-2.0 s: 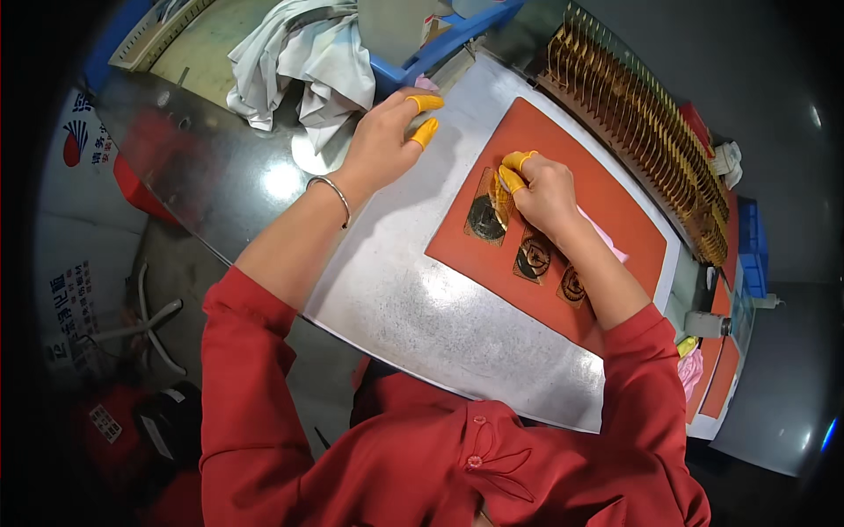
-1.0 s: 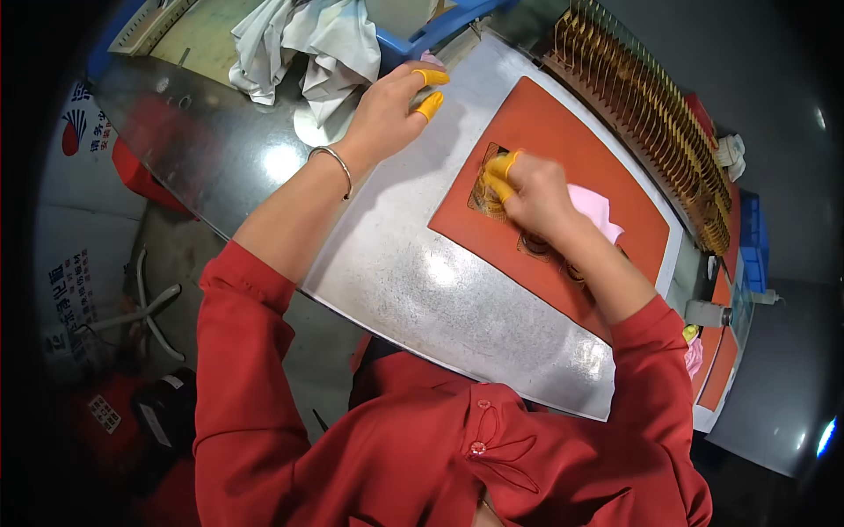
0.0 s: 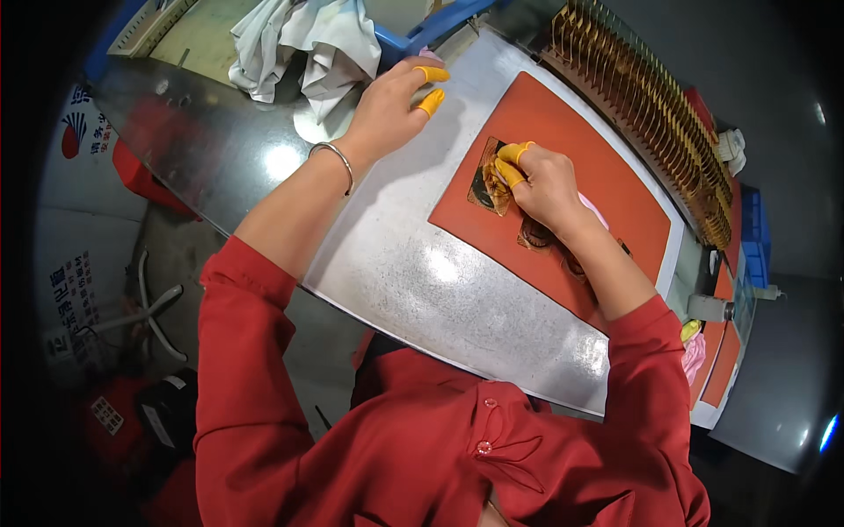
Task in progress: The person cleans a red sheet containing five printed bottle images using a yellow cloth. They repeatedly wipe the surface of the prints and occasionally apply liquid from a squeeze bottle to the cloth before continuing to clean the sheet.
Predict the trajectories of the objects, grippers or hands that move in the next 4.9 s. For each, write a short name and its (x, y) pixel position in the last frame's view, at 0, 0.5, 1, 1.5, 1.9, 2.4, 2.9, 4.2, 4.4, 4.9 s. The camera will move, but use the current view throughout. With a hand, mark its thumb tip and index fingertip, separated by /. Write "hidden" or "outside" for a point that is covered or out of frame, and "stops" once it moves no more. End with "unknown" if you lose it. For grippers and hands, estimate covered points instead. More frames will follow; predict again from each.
pink wiping cloth: (589, 211) (586, 236) (608, 72) outside outside (631, 85) (618, 258) (613, 255) (614, 241) (619, 254)
left hand: (435, 95)/(442, 78) (428, 99)/(441, 83) (397, 9)/outside (406, 18)/outside (407, 17)/outside (386, 16)/outside (430, 82)/(428, 44) stops
right hand: (497, 179)/(500, 176) (492, 229)/(491, 222) (626, 16)/(623, 21) outside outside outside/(633, 7) (535, 199)/(541, 192) (521, 227)/(520, 217) (529, 212)/(529, 205) (531, 224)/(535, 218)

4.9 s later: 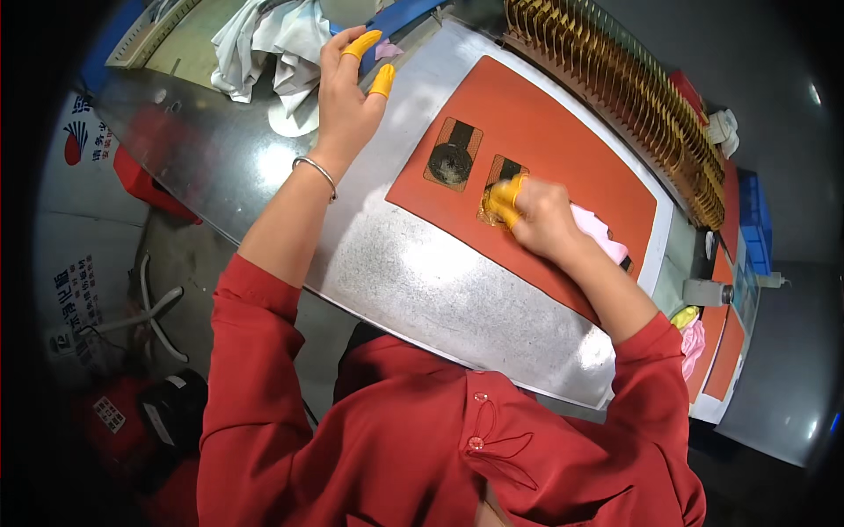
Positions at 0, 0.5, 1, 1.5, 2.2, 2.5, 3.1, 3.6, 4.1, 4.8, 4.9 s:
pink wiping cloth: (592, 229) (596, 233) (604, 232) (596, 217) (600, 209) (598, 208) (590, 213) (607, 230) (594, 225) (590, 201) (574, 219)
right hand: (496, 202)/(500, 196) (503, 217)/(503, 210) (515, 213)/(514, 205) (511, 179)/(511, 172) (512, 168)/(512, 161) (510, 175)/(510, 167) (494, 188)/(493, 180) (516, 210)/(515, 203) (511, 191)/(511, 185) (496, 175)/(495, 166) (482, 211)/(482, 208)

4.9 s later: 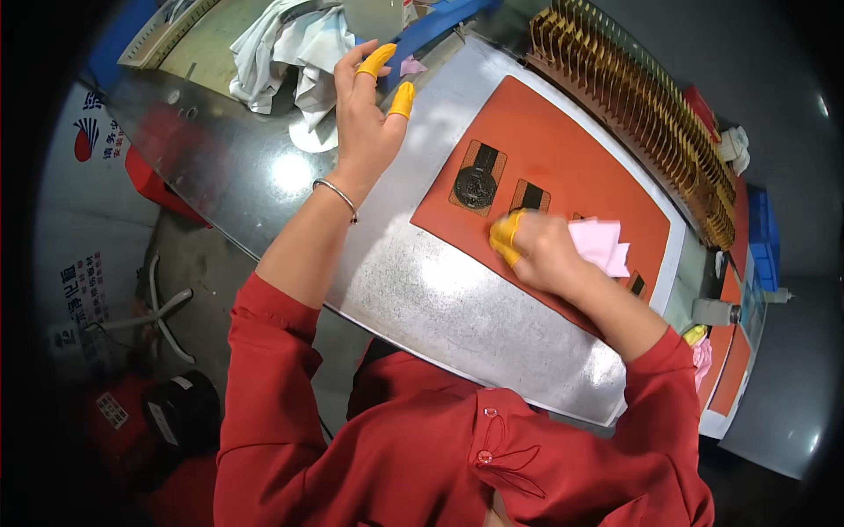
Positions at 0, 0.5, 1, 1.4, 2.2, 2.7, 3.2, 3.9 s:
pink wiping cloth: (595, 245) (566, 242) (570, 233) (564, 58) (461, 2) (474, 17) (551, 50) (660, 264)
left hand: (400, 88)/(395, 49) (403, 85)/(396, 45) (386, 74)/(363, 35) (402, 19)/outside (402, 15)/outside (390, 8)/outside (397, 1)/outside (395, 50)/(347, 10)
right hand: (506, 233)/(506, 230) (494, 165)/(494, 158) (466, 232)/(464, 226) outside outside outside outside (652, 231)/(648, 234)

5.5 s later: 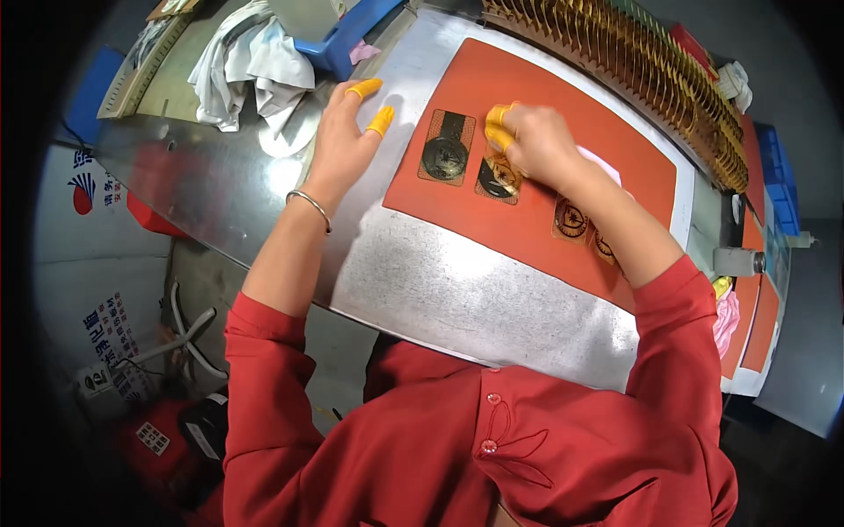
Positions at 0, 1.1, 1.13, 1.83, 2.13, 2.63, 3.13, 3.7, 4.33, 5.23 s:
pink wiping cloth: (597, 165) (563, 138) (565, 139) (685, 286) (670, 265) (643, 225) (621, 199) (641, 240) (634, 229) (633, 244)
left hand: (383, 111)/(378, 85) (383, 123)/(394, 98) (384, 122)/(395, 98) (556, 237)/(587, 175) (554, 224)/(586, 173) (567, 242)/(590, 177) (530, 188)/(546, 132) (364, 82)/(360, 61) (365, 85)/(361, 65) (354, 83)/(351, 64)
right hand: (488, 146)/(491, 140) (453, 160)/(452, 151) (454, 157)/(452, 150) (680, 270)/(679, 266) (661, 254)/(660, 254) (631, 215)/(630, 217) (596, 196)/(598, 192) (558, 180)/(563, 174) (553, 183)/(553, 175) (546, 203)/(549, 198)

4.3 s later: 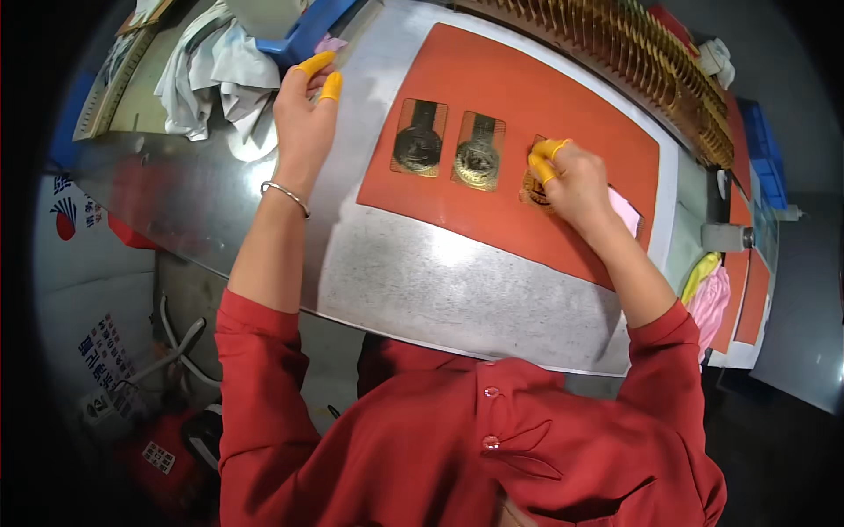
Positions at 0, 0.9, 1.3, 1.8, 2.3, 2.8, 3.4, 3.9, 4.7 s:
pink wiping cloth: (621, 211) (621, 226) (626, 222) (626, 213) (622, 222) (622, 224) (628, 228) (630, 204) (633, 229)
right hand: (535, 167)/(534, 159) (529, 188)/(532, 183) (535, 183)/(535, 178) (537, 173)/(541, 167) (531, 187)/(532, 180) (529, 191)/(533, 187) (537, 192)/(543, 188) (544, 175)/(545, 168) (548, 194)/(548, 190)

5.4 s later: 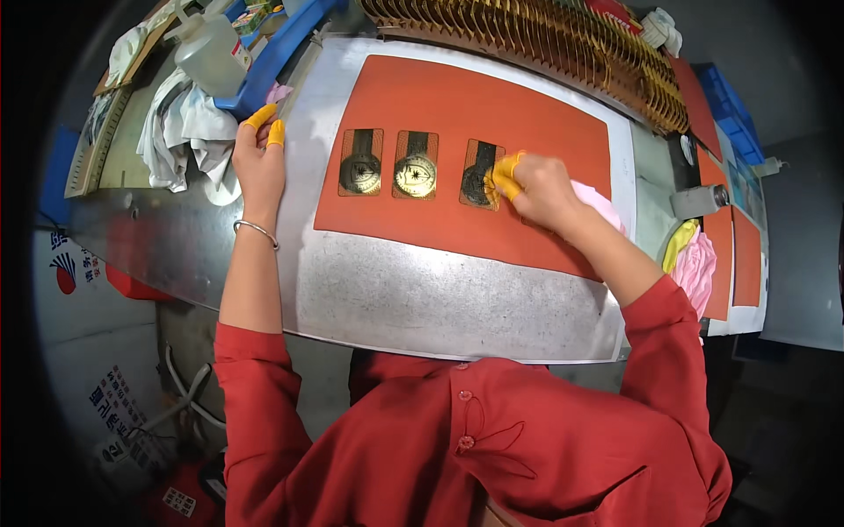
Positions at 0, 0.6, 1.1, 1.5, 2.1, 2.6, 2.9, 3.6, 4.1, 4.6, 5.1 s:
pink wiping cloth: (593, 204) (580, 171) (585, 176) (586, 176) (566, 183) (595, 194) (580, 176) (491, 137) (290, 43) (274, 38) (272, 17)
left hand: (277, 125)/(272, 108) (281, 126)/(277, 110) (287, 127)/(283, 107) (287, 129)/(282, 110) (285, 124)/(280, 108) (285, 124)/(283, 107) (287, 125)/(283, 107) (271, 115)/(260, 95) (248, 59)/(199, 59) (246, 59)/(211, 59) (242, 60)/(211, 60)
right hand: (501, 177)/(502, 172) (490, 147)/(493, 145) (494, 144)/(496, 140) (492, 149)/(496, 145) (472, 184)/(475, 178) (503, 187)/(505, 179) (489, 167)/(489, 158) (450, 96)/(445, 98) outside outside outside

